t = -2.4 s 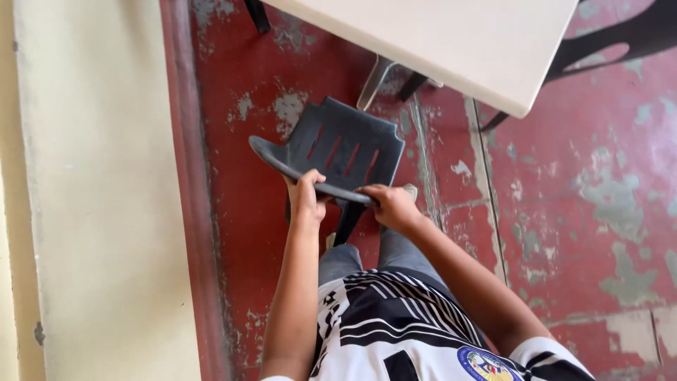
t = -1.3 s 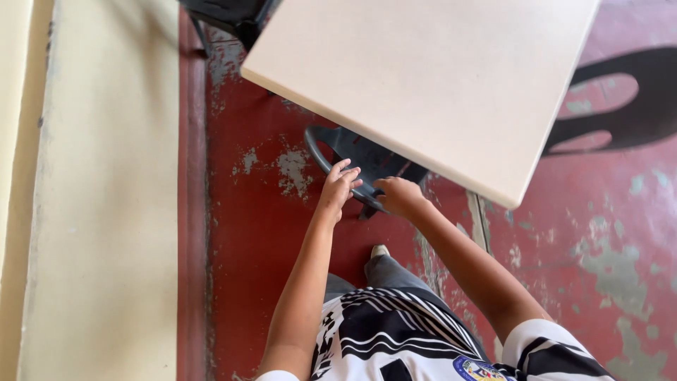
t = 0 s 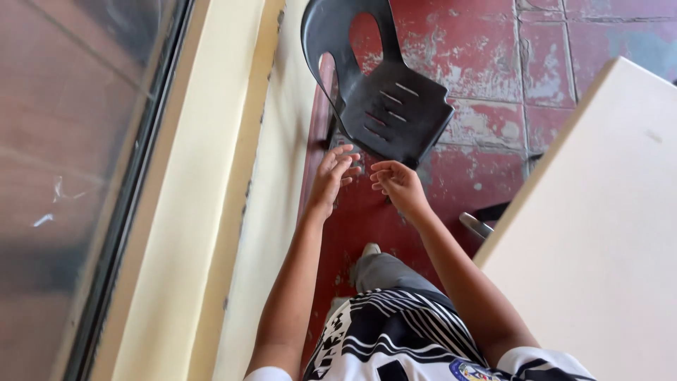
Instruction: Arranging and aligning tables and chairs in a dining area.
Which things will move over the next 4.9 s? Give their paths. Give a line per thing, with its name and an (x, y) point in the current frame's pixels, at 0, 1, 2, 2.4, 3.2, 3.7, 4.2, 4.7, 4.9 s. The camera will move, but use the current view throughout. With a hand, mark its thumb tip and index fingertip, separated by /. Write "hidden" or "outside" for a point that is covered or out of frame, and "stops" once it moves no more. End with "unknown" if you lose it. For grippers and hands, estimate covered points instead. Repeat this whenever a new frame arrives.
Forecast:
black plastic chair: (370, 90) (374, 104) (469, 124) (460, 130) (467, 165) (473, 158) stops
left hand: (348, 159)/(351, 148) (318, 54)/(313, 47) (460, 48)/(456, 52) (442, 61)/(444, 63) (465, 95)/(478, 88) (492, 222)/(515, 219) (469, 328)/(492, 332) (493, 179)/(506, 185) (502, 93)/(515, 98)
right hand: (380, 172)/(375, 165) (341, 57)/(352, 48) (425, 98)/(437, 88) (415, 110)/(423, 103) (414, 169)/(425, 172) (427, 269)/(433, 278) (415, 353)/(417, 361) (438, 228)/(442, 228) (466, 161)/(470, 160)

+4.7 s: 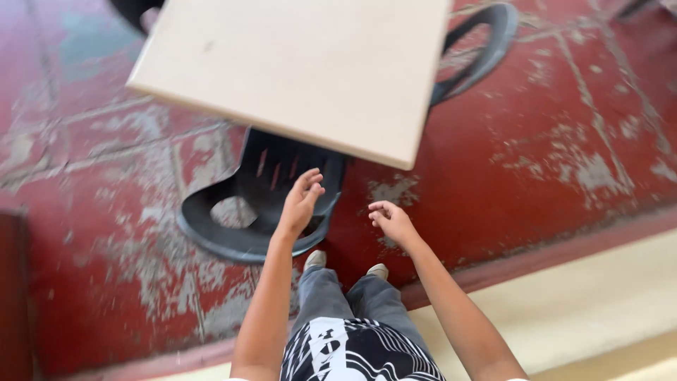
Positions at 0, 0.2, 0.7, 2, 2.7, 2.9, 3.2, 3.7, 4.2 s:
square beige table: (301, 64) (301, 64) (301, 64) (313, 24) (300, 38) (306, 39) (315, 43) (317, 42) (319, 55)
black plastic chair: (135, 13) (135, 13) (135, 13) (135, 13) (135, 13) (135, 13) (135, 13) (135, 13) outside
left hand: (318, 185)/(317, 171) (225, 204)/(223, 188) (67, 192)/(78, 180) (187, 77)/(200, 73) (151, 59)/(168, 65) (155, 59)/(170, 63) (151, 59)/(168, 60) (142, 38)/(161, 41) outside
right hand: (374, 216)/(370, 211) (301, 212)/(296, 207) (182, 208)/(184, 201) (200, 91)/(209, 99) (171, 76)/(180, 87) (189, 77)/(201, 84) (192, 83)/(205, 91) (172, 63)/(185, 72) (172, 54)/(179, 71)

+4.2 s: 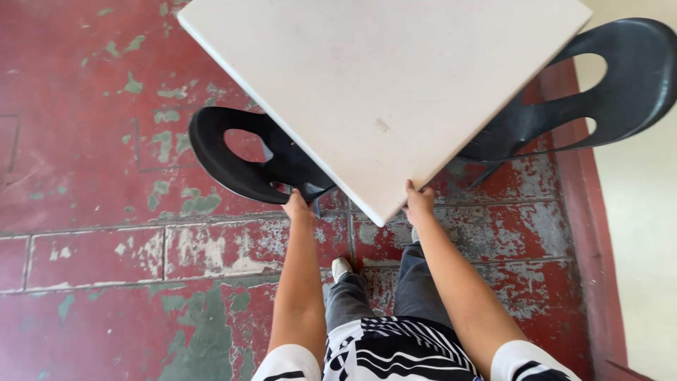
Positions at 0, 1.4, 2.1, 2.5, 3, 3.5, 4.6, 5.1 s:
square beige table: (386, 64) (348, 61) (348, 61) (348, 61) (348, 61) hidden hidden hidden
black plastic chair: (259, 159) (604, 127) hidden hidden hidden hidden hidden hidden
left hand: (296, 187)/(283, 186) outside outside outside outside outside outside outside
right hand: (408, 180)/(417, 183) outside outside outside outside outside outside outside

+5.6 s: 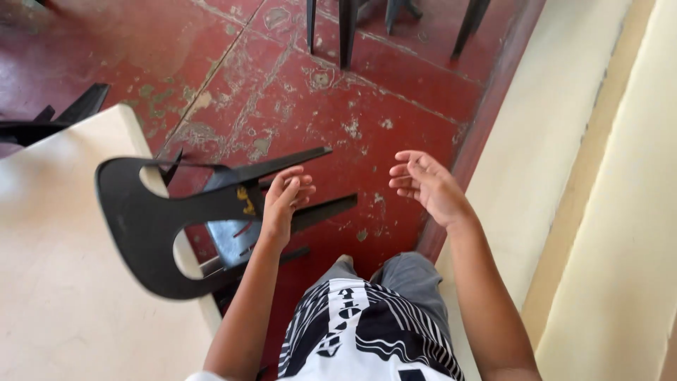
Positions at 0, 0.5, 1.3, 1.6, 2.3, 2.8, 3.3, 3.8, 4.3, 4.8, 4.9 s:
scratched square beige table: (74, 275) (74, 275) (74, 275) (74, 275) (77, 322) (100, 293) (114, 277) (112, 257) stops
dark plastic chair with yellow marking: (212, 217) (212, 217) (212, 217) (212, 217) (212, 217) (212, 217) (212, 217) (292, 200) (284, 193) (283, 262) (284, 269)
left hand: (295, 180)/(300, 171) (318, 69)/(317, 64) (149, 108)/(148, 108) (134, 153)/(143, 154) (127, 160)/(135, 154) (192, 162)/(195, 157) (218, 149)/(226, 144) (248, 146)/(255, 173) (291, 135)/(289, 154) (278, 228)/(291, 268) (279, 232)/(290, 272)
right hand: (416, 154)/(403, 150) (370, 4)/(360, 13) (100, 71)/(104, 83) (84, 125)/(86, 132) (104, 143)/(115, 147) (171, 145)/(180, 149) (190, 149)/(196, 151) (218, 147)/(239, 147) (249, 143)/(259, 145) (280, 207)/(289, 206) (277, 220)/(286, 218)

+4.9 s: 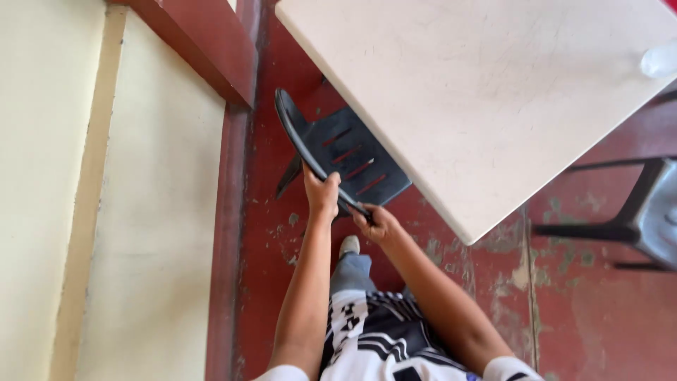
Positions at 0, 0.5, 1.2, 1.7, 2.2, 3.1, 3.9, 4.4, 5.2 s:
dark plastic chair with yellow marking: (338, 159) (326, 153) (323, 176) stops
black slotted plastic chair: (651, 217) (651, 217) (651, 217) (651, 217) (651, 217) outside (665, 215) (599, 206) (567, 177)
left hand: (335, 175)/(307, 147) (300, 188)/(278, 171) (513, 203)/(509, 180) outside outside outside outside outside/(638, 290) outside
right hand: (361, 194)/(353, 200) (345, 203)/(339, 215) (524, 238)/(514, 228) outside outside outside outside outside (662, 326)/(634, 325)

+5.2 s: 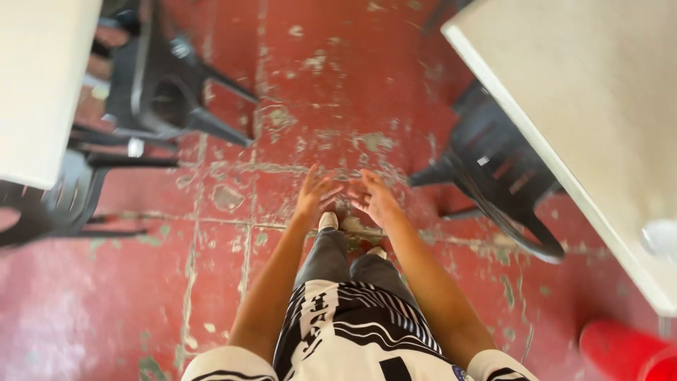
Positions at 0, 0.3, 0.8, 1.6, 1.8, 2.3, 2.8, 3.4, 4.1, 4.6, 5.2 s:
dark slotted plastic chair: (58, 196) (58, 196) (58, 196) (58, 196) (58, 196) (58, 196) outside outside outside outside outside
left hand: (330, 181)/(317, 165) (215, 189)/(209, 181) (143, 154)/(145, 148) (29, 250)/(40, 247) outside outside outside outside outside outside outside
right hand: (368, 174)/(363, 170) (271, 154)/(272, 151) (176, 125)/(178, 126) outside/(9, 186) outside outside outside outside outside outside outside

